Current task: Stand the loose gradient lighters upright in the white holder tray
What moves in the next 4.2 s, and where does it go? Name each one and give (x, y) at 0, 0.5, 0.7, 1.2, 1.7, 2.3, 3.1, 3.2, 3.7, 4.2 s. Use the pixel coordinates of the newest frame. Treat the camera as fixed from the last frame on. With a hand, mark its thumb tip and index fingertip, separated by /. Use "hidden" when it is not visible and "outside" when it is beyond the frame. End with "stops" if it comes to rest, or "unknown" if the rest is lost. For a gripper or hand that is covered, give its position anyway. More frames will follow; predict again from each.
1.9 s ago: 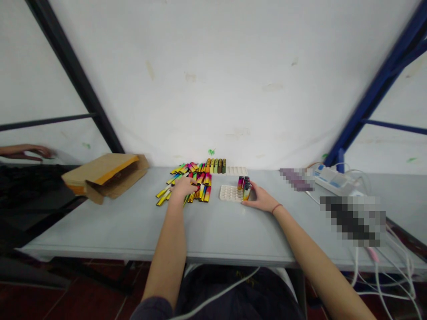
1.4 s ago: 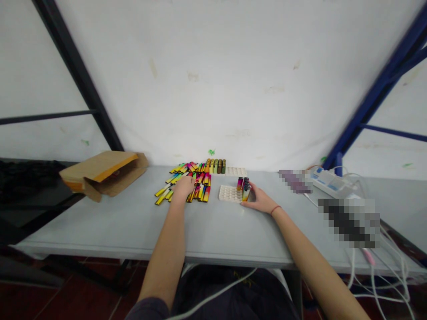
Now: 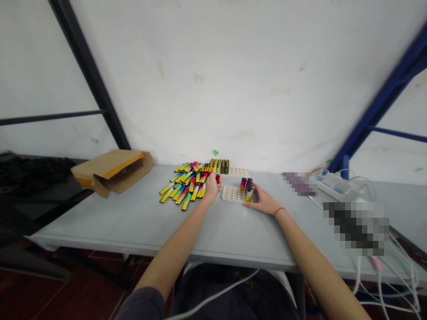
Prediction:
red-yellow gradient lighter: (218, 180) (217, 180) (225, 180) (239, 188) stops
left hand: (216, 170)/(217, 179) (215, 172)/(218, 180) (222, 171)/(226, 178) (241, 186)/(243, 183) (241, 187)/(243, 180) (212, 182)/(208, 184) unknown

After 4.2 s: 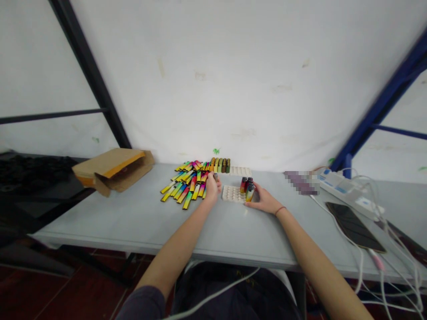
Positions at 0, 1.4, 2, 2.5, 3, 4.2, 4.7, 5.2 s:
dark yellow gradient lighter: (216, 179) (242, 188) (242, 189) (242, 189) (242, 189) (242, 189) (242, 189) hidden
red-yellow gradient lighter: hidden hidden hidden (194, 174) (217, 178) (215, 179) (237, 183) (242, 191)
left hand: (213, 171)/(217, 179) (243, 188)/(245, 183) (197, 180)/(194, 180) (197, 175)/(196, 174) (216, 166)/(219, 179) (211, 173)/(215, 180) (239, 180)/(238, 180) (246, 190)/(246, 187)

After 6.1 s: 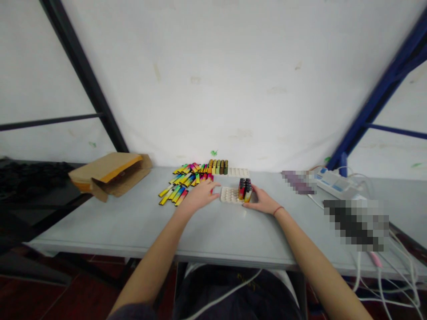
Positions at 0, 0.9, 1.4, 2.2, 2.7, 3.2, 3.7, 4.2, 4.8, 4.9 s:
red-yellow gradient lighter: (210, 194) (210, 194) (214, 195) (224, 180) (219, 183) (215, 183) (236, 188) (241, 193) stops
left hand: (220, 196)/(222, 187) (210, 202)/(210, 191) (213, 199)/(215, 196) (226, 168)/(225, 171) (216, 174)/(219, 185) (213, 174)/(217, 184) (239, 188)/(240, 185) (243, 194)/(243, 188) (218, 181)/(219, 177) (214, 180)/(214, 178)

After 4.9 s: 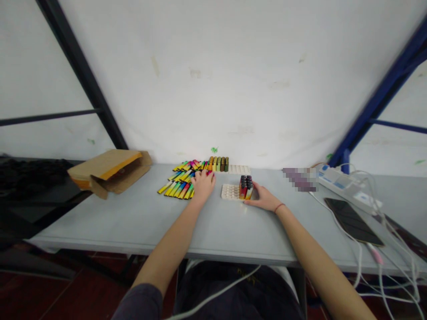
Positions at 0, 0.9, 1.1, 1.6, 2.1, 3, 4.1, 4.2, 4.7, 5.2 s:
white holder tray: (235, 192) (234, 192) (235, 192) (235, 192) (244, 189) (243, 189) (243, 189) (242, 189) stops
magenta-yellow gradient lighter: (213, 177) (217, 177) (218, 178) (220, 179) (226, 179) (222, 183) (221, 184) (221, 184) (220, 183) (236, 172)
left hand: (214, 177)/(214, 175) (223, 180)/(220, 181) (222, 181)/(221, 181) (220, 181)/(217, 179) (229, 178)/(228, 176) (218, 171)/(223, 185) (218, 177)/(221, 185) (218, 178)/(221, 186) (217, 176)/(220, 185) (239, 170)/(238, 168)
right hand: (244, 203)/(245, 182) (244, 202)/(245, 182) (244, 202)/(245, 182) (245, 202)/(247, 182) (252, 197)/(255, 182) stops

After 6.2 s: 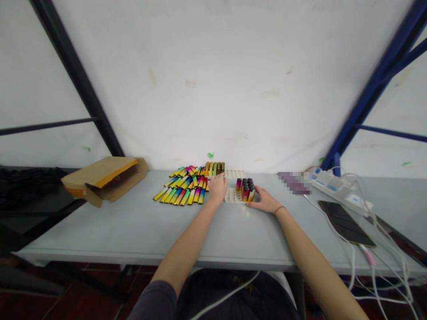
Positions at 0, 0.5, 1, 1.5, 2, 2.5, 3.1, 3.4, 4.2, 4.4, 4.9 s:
magenta-yellow gradient lighter: hidden (213, 181) (221, 181) (217, 181) (215, 182) (226, 179) (237, 187) stops
red-yellow gradient lighter: hidden hidden hidden hidden hidden (205, 183) (205, 183) (205, 183) (205, 183) (205, 180) (212, 178)
left hand: (226, 180)/(227, 176) (216, 186)/(215, 183) (219, 172)/(223, 181) (212, 174)/(218, 182) (211, 175)/(216, 182) (228, 175)/(227, 177) (239, 186)/(240, 182) (237, 185)/(238, 180) (203, 181)/(202, 181) (204, 178)/(205, 176) (219, 174)/(217, 177)

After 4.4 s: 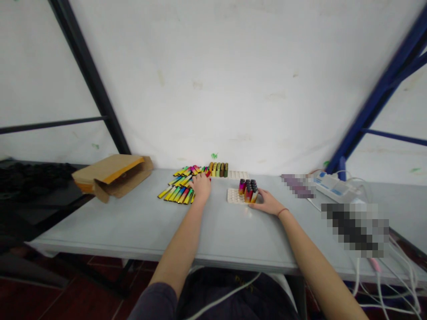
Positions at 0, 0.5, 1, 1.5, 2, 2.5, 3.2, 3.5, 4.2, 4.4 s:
red-yellow gradient lighter: (209, 180) (216, 177) (214, 178) (213, 178) (221, 178) (236, 185) (241, 190) stops
left hand: (208, 178)/(208, 176) (222, 174)/(220, 177) (217, 174)/(219, 179) (216, 174)/(218, 180) (224, 176)/(223, 175) (238, 185)/(241, 182) (241, 190)/(244, 183) (241, 190)/(243, 183) (212, 179)/(211, 180) (211, 182)/(210, 184)

